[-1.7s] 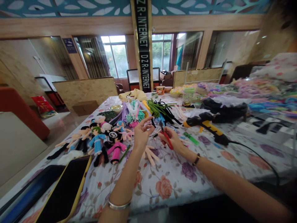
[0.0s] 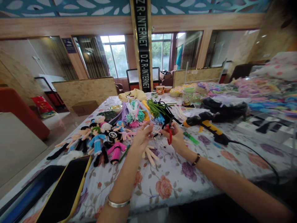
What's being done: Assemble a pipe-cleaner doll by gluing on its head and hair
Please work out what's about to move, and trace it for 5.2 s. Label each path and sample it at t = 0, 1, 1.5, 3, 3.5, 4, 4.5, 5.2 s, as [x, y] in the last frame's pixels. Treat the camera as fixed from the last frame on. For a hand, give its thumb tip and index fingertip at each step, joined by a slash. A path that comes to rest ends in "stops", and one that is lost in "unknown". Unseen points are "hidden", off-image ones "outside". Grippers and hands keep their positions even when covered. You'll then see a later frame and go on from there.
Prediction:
red-handled scissors: [169, 132] [166, 134] [163, 140] stops
left hand: [154, 125]/[151, 122] [155, 126]/[154, 126] [147, 120]/[147, 120] stops
right hand: [161, 132]/[169, 130] [158, 135]/[163, 133] [155, 141]/[162, 139] stops

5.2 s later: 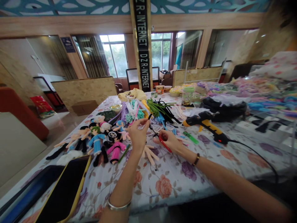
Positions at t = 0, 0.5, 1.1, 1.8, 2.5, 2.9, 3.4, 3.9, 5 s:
red-handled scissors: [161, 141] [161, 141] [162, 141] [161, 141] [162, 141] [162, 141] [162, 141] [162, 142] [165, 134]
right hand: [153, 141]/[161, 140] [153, 143]/[161, 141] [153, 142]/[162, 141] [153, 143]/[162, 141] [154, 141]/[162, 140] [154, 142]/[162, 141] [154, 143]/[162, 141] [154, 142]/[162, 141] [157, 135]/[165, 134]

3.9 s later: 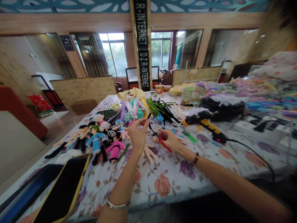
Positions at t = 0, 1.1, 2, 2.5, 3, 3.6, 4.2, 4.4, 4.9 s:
red-handled scissors: [161, 141] [164, 134] [163, 133] [163, 133] [163, 134] [163, 134] [162, 134] [164, 133] [165, 132]
right hand: [153, 141]/[162, 140] [157, 134]/[165, 133] [157, 134]/[165, 132] [158, 134]/[166, 132] [158, 134]/[166, 132] [157, 135]/[165, 132] [157, 135]/[165, 133] [157, 133]/[166, 134] [156, 134]/[162, 133]

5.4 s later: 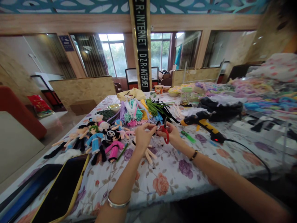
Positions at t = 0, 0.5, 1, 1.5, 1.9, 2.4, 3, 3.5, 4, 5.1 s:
red-handled scissors: [166, 131] [166, 132] [167, 131] [164, 131] [164, 130] [161, 132] [159, 135] [159, 134] [161, 133] [162, 131]
short black pipe cleaner: [157, 126] [157, 125] [143, 123] [144, 122] [143, 121] [144, 118] [147, 120] [147, 121] [147, 122] [152, 123]
left hand: [156, 126]/[156, 127] [158, 127]/[158, 128] [139, 120]/[140, 121] [140, 119]/[140, 120] [141, 118]/[141, 120] [146, 120]/[146, 122] [148, 121]/[146, 121] [148, 122]/[146, 121] [148, 122]/[146, 123] [153, 124]/[150, 127]
right hand: [157, 134]/[163, 129] [158, 133]/[164, 129] [161, 128]/[168, 127] [160, 129]/[166, 130] [159, 129]/[167, 131] [157, 132]/[164, 134] [155, 136]/[162, 136] [156, 134]/[163, 135] [158, 132]/[164, 133] [160, 130]/[165, 130]

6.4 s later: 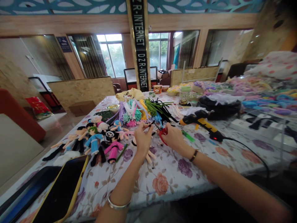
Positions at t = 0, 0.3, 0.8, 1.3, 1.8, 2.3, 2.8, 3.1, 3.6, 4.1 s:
red-handled scissors: [161, 131] [161, 131] [162, 131] [162, 135] [161, 141] stops
short black pipe cleaner: [151, 125] [151, 125] [151, 126] [150, 127] [151, 128] [155, 130] [154, 131] [154, 131] [154, 132] [156, 129]
right hand: [159, 130]/[166, 130] [159, 131]/[166, 130] [160, 130]/[167, 129] [164, 135]/[166, 134] [161, 130]/[159, 131] [157, 130]/[158, 136] [159, 129]/[160, 135] [159, 129]/[159, 136] [160, 130]/[161, 136] [159, 127]/[158, 129]

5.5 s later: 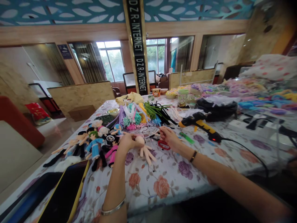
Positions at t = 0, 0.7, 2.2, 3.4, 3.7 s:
unfinished peach pipe-cleaner doll: [144, 148] [148, 130] [153, 130] [152, 131] [152, 133]
left hand: [143, 146]/[140, 140] [151, 130]/[146, 120] [157, 131]/[152, 120] [151, 126]/[150, 123] [152, 127]/[154, 124]
right hand: [160, 128]/[162, 132] [158, 130]/[158, 128] [159, 129]/[158, 129] stops

